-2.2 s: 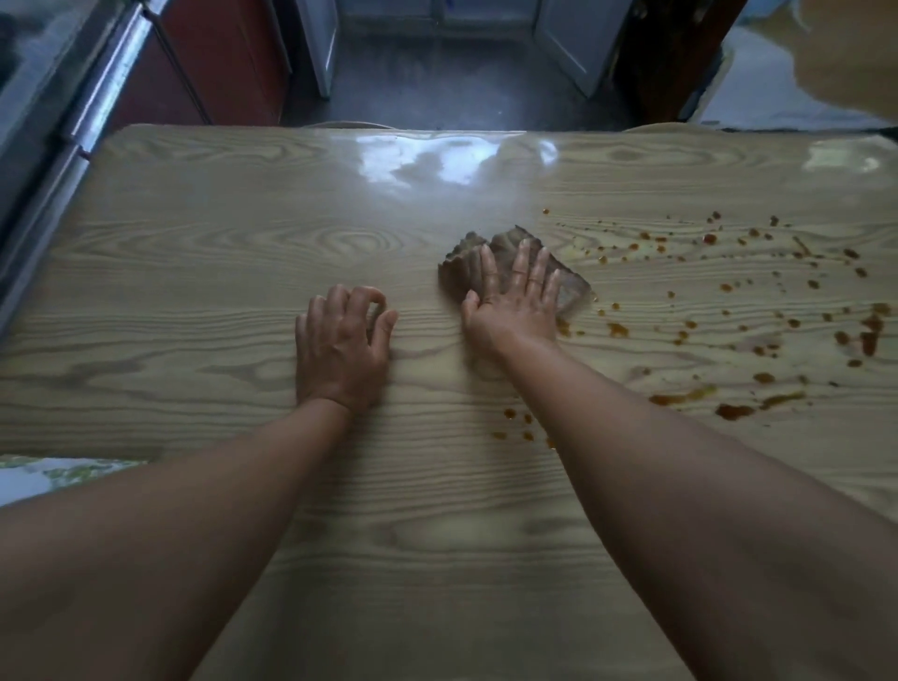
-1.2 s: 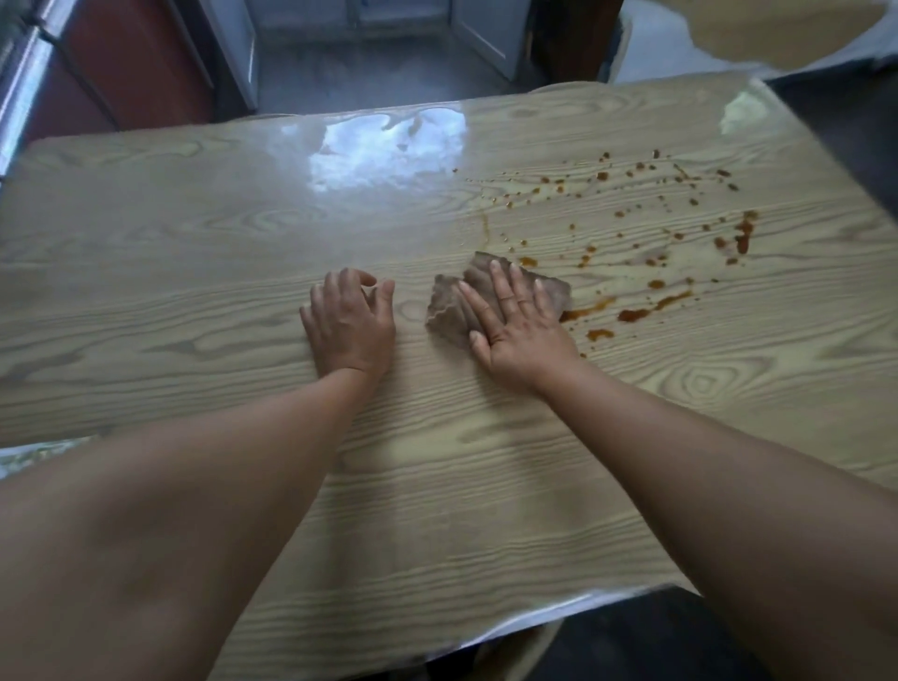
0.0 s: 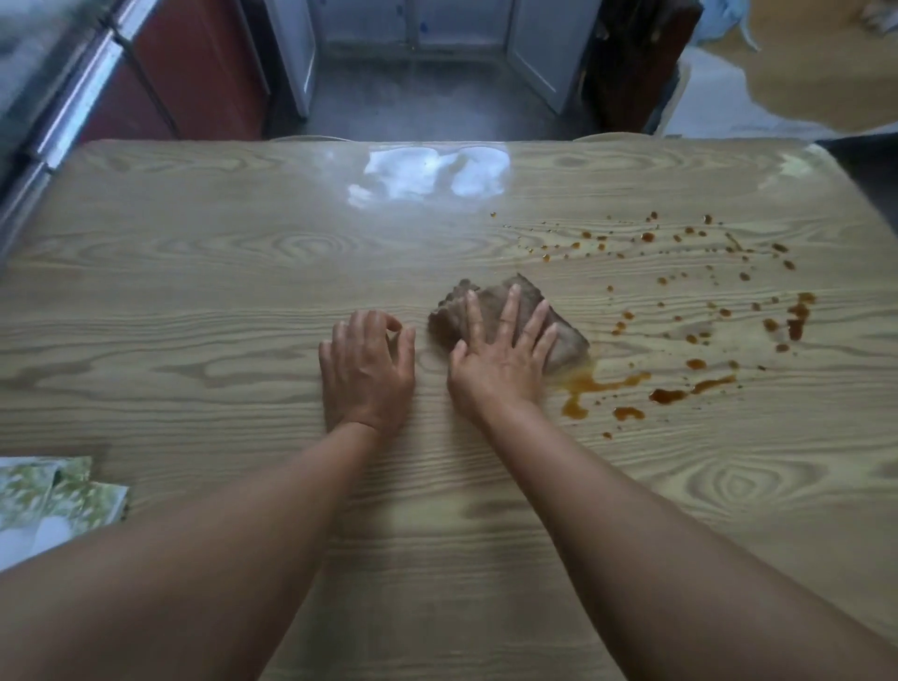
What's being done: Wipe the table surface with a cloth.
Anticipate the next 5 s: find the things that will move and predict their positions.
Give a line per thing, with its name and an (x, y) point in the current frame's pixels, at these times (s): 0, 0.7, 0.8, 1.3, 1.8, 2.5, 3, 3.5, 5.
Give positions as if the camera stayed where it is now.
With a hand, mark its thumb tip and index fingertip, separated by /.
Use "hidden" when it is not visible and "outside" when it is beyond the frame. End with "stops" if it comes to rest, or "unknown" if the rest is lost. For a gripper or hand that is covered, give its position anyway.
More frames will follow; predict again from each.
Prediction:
brown cloth: (505, 323) (495, 224) (510, 228) (518, 325) (560, 398) (550, 255) (586, 254) (600, 368) (604, 229)
left hand: (406, 331)/(394, 333) (412, 335)/(392, 333) (414, 335)/(394, 334) (412, 338)/(397, 332) (449, 319)/(431, 319) (486, 304)/(470, 311) (488, 301)/(470, 309) (497, 308)/(478, 312) (511, 318)/(496, 314)
right hand: (459, 337)/(475, 284) (459, 236)/(468, 195) (473, 239)/(483, 198) (482, 355)/(477, 302) (525, 430)/(520, 368) (513, 270)/(520, 227) (550, 268)/(558, 227) (561, 397)/(562, 338) (569, 240)/(577, 200)

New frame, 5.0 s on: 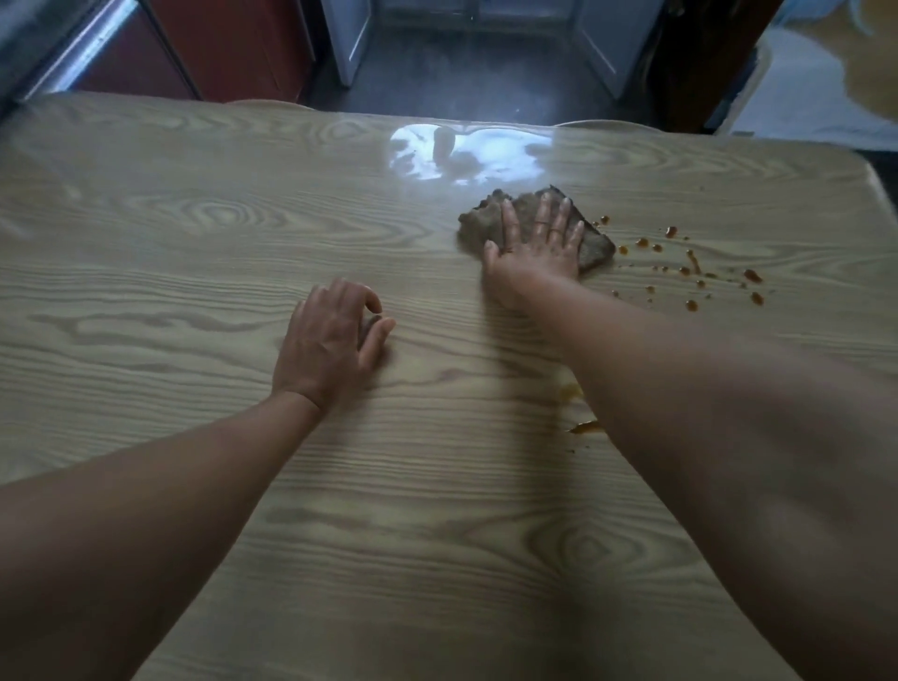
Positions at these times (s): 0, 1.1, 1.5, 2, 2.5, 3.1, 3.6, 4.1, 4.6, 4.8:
brown cloth: (535, 232) (548, 407) (555, 331) (562, 244) (621, 267) (596, 376) (622, 392) (644, 292) (652, 239) (681, 259)
left hand: (385, 319)/(371, 311) (462, 306)/(447, 317) (471, 310)/(453, 321) (474, 314)/(455, 321) (473, 312)/(453, 318) (478, 315)/(456, 319) (479, 315)/(456, 321) (481, 319)/(457, 322) (500, 329)/(479, 329) (494, 330)/(478, 328)
right hand: (490, 240)/(511, 196) (492, 415)/(505, 361) (513, 350)/(511, 296) (517, 249)/(528, 208) (573, 263)/(601, 225) (540, 383)/(558, 325) (574, 406)/(581, 345) (591, 295)/(606, 252) (606, 233)/(627, 200) (633, 249)/(662, 217)

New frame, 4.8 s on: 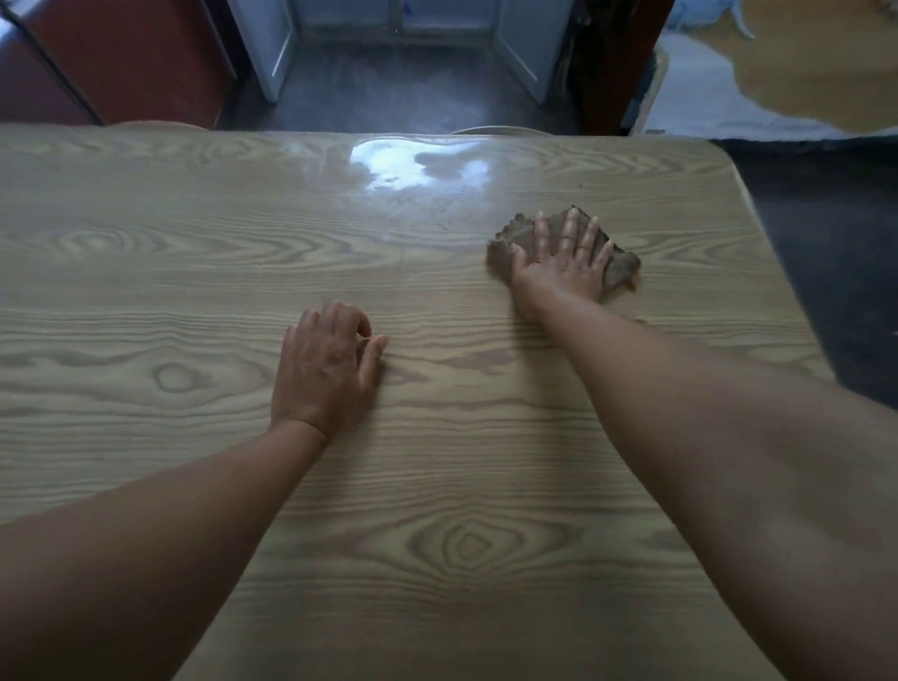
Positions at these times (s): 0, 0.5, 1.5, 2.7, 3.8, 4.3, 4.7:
brown cloth: (563, 254) (538, 377) (605, 248) (634, 356) (618, 328) (536, 212) (642, 232)
left hand: (378, 338)/(362, 338) (393, 345)/(362, 297) (467, 330)/(392, 293) stops
right hand: (516, 248)/(543, 215) (486, 392)/(505, 331) (559, 258)/(569, 217) (591, 355)/(603, 341) (555, 337)/(576, 290) (491, 221)/(493, 187) (590, 239)/(601, 205)

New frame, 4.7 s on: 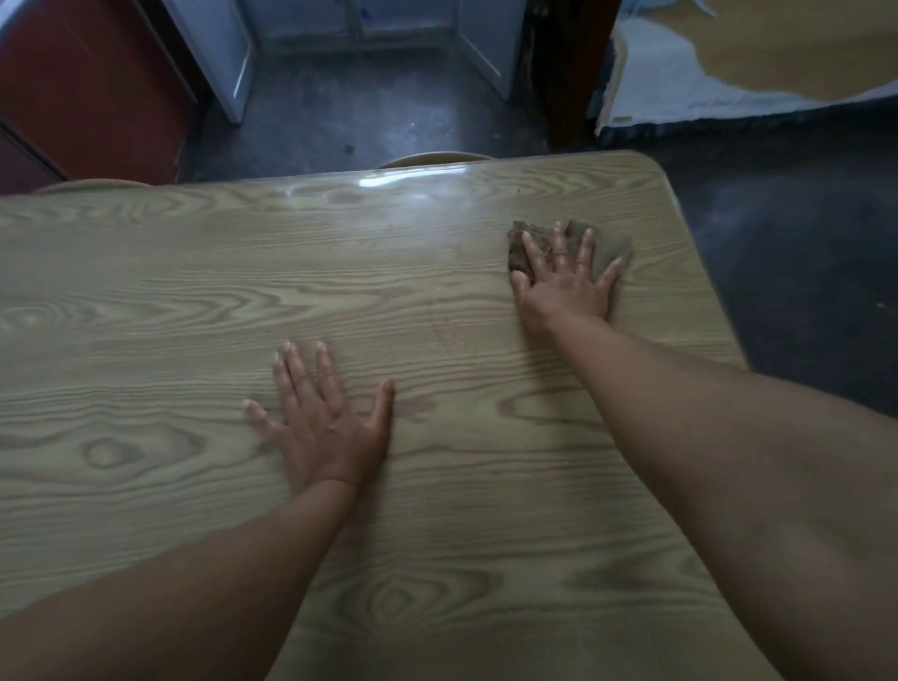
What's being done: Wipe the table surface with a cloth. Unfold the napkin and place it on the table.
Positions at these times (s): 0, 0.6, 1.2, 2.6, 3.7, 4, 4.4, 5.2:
brown cloth: (567, 260) (462, 408) (434, 334) (576, 369) (100, 473) (29, 483) outside outside
left hand: (385, 383)/(316, 347) (342, 394)/(315, 356) (352, 335)/(341, 299) (456, 404)/(457, 377) outside outside outside outside
right hand: (516, 271)/(527, 234) (407, 468)/(417, 399) (384, 377)/(378, 324) (542, 405)/(540, 354) outside outside/(29, 472) outside outside

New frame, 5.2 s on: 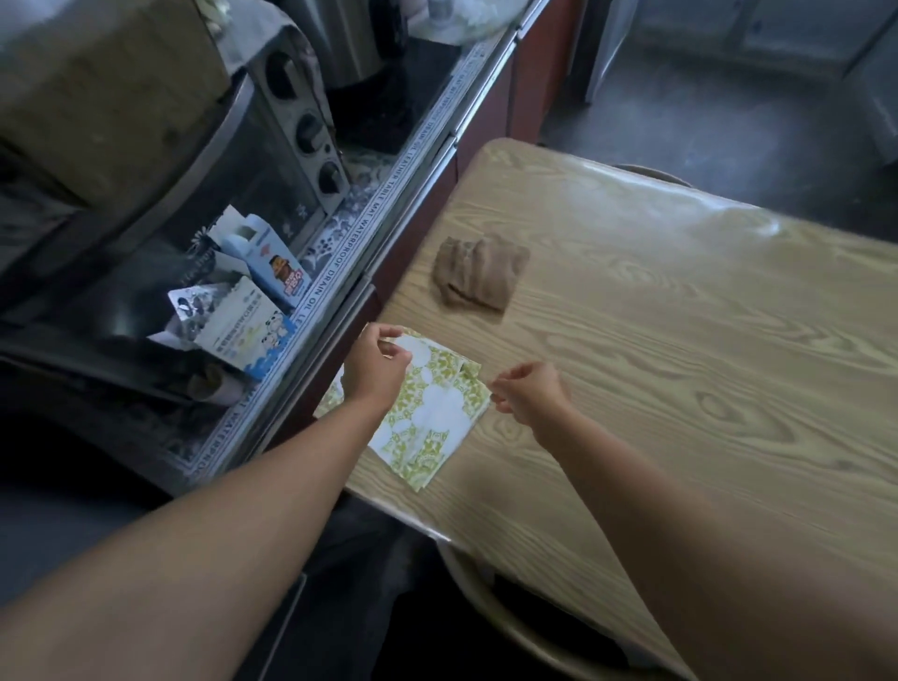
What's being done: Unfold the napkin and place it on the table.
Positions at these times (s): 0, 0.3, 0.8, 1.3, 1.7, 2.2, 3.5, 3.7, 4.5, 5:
stack of green patterned napkins: (413, 404) (407, 400) (408, 398) (417, 397) (432, 400) (460, 374) (489, 438) (493, 441) (434, 396) (442, 372)
green patterned napkin: hidden hidden hidden hidden hidden hidden hidden hidden (550, 459) (573, 473)
left hand: (409, 351)/(404, 339) (374, 387)/(346, 364) (373, 394)/(332, 374) (383, 391)/(347, 378) (402, 410)/(382, 402) (428, 406)/(425, 375) (459, 432)/(453, 426) (454, 420)/(450, 423) (429, 404)/(420, 399) (441, 386)/(433, 379)
right hand: (489, 383)/(495, 387) (470, 422)/(479, 423) (457, 425)/(481, 428) (449, 419)/(463, 420) (444, 416)/(467, 416) (497, 388)/(499, 378) (531, 440)/(549, 445) (551, 443)/(564, 448) (593, 478)/(601, 477) (615, 493)/(628, 496)

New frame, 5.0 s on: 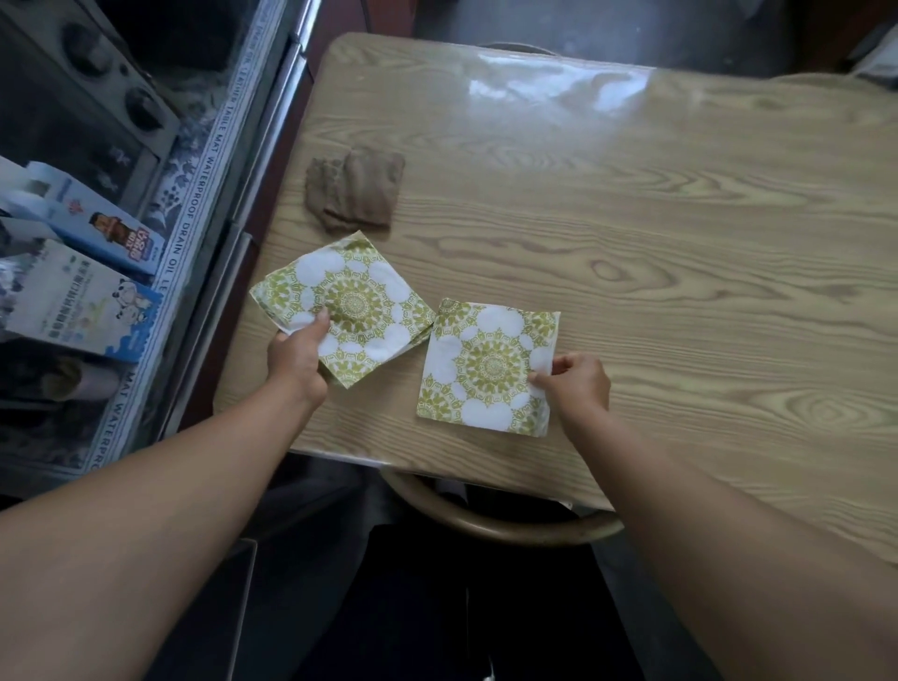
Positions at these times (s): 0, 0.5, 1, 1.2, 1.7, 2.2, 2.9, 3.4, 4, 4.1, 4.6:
stack of green patterned napkins: (347, 306) (362, 281) (404, 266) (475, 287) (629, 377) (767, 432) (775, 457) (760, 452) (777, 437) (786, 433) (802, 426)
green patterned napkin: hidden hidden hidden hidden hidden (802, 420) (863, 455) (863, 454) outside outside outside
left hand: (336, 314)/(327, 310) (350, 289)/(345, 284) (387, 274)/(384, 268) (449, 290)/(458, 285) (599, 363)/(600, 362) (759, 422)/(746, 418) (785, 445)/(779, 440) (766, 459)/(743, 441) (792, 454)/(760, 432) (801, 448)/(770, 426) (813, 439)/(791, 419)
right hand: (529, 372)/(539, 371) (533, 378)/(542, 376) (535, 360)/(555, 368) (595, 327)/(579, 351) (686, 377)/(698, 385) (858, 432)/(838, 428) outside outside outside stops

